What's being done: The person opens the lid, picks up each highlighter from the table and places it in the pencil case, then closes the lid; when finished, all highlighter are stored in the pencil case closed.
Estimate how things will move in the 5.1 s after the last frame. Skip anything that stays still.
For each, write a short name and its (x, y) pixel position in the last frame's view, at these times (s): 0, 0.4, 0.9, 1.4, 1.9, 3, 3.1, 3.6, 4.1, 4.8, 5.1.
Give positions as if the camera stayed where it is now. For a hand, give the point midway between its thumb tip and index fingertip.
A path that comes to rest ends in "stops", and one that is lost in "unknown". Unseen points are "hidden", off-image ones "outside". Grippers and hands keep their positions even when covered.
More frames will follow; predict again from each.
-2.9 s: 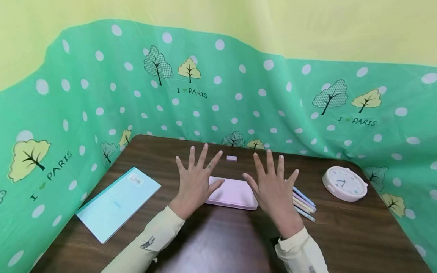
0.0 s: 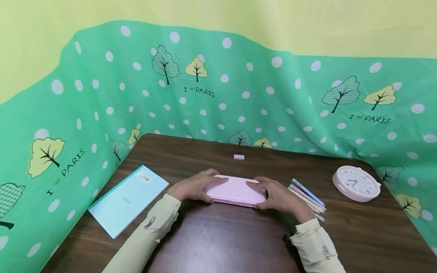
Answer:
left hand: (226, 191) (227, 192) (227, 191) (227, 191) (227, 191) (226, 190) (224, 190) (224, 189) (222, 187) (220, 178) (221, 179)
right hand: (257, 195) (259, 196) (259, 197) (259, 196) (259, 195) (264, 188) (265, 187) (268, 180) (273, 176) stops

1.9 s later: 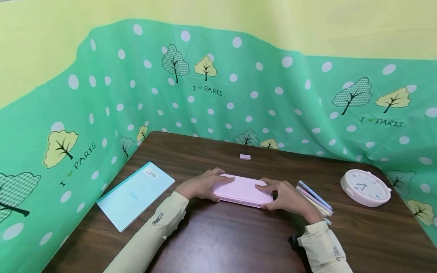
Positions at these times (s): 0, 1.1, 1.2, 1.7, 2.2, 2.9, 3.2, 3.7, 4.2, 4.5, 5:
pink pencil case: (242, 190) (243, 193) (243, 192) (243, 191) (244, 189) (245, 184) stops
left hand: (233, 190) (232, 189) (230, 190) (230, 189) (227, 186) (226, 177) stops
right hand: (265, 196) (271, 188) (271, 188) (275, 181) (280, 177) (281, 177) (280, 176) (299, 171) (337, 195) (332, 198) (333, 199)

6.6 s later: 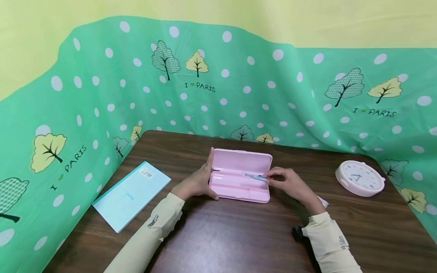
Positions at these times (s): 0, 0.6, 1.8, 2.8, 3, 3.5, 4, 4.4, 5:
blue highlighter: (258, 177) (236, 179) (228, 183) stops
purple highlighter: (311, 192) (311, 192) (311, 192) (311, 192) (311, 192) (310, 191) (309, 189) (308, 187) (287, 181)
right hand: (272, 181) (248, 182) (241, 182) (313, 186) (327, 191) (330, 196) (329, 195) (328, 193) (306, 186)

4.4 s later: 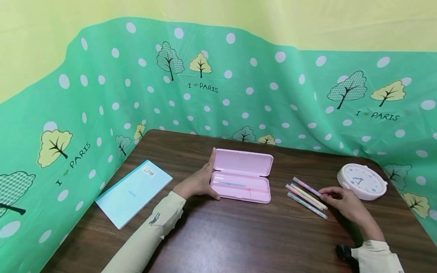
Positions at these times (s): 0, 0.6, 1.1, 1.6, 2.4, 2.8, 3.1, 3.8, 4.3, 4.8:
purple highlighter: (309, 188) (288, 182) (269, 180) (252, 179) (230, 178) stops
right hand: (329, 195) (307, 188) (284, 184) (270, 182) (248, 183) (246, 183) (245, 183) (254, 180) (299, 179) (331, 197)

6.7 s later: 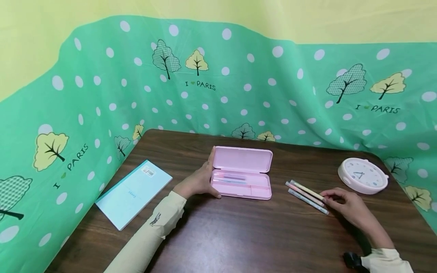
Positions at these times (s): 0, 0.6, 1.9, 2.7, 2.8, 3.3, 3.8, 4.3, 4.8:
yellow highlighter: (307, 190) (303, 185) (241, 175) (231, 176) stops
right hand: (331, 199) (325, 193) (262, 179) (249, 179) (249, 179) (248, 178) (254, 175) (283, 177) (316, 188)

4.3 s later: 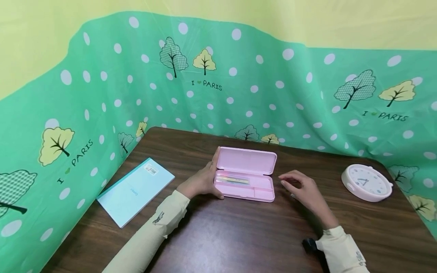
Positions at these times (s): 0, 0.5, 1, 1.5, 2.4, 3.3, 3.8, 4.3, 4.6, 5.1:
pink highlighter: (309, 200) (309, 200) (309, 200) (308, 199) (303, 192) (261, 177) (239, 176) (235, 178) stops
right hand: (287, 180) (321, 193) (330, 204) (330, 208) (323, 199) (277, 182) (260, 181) (254, 181) stops

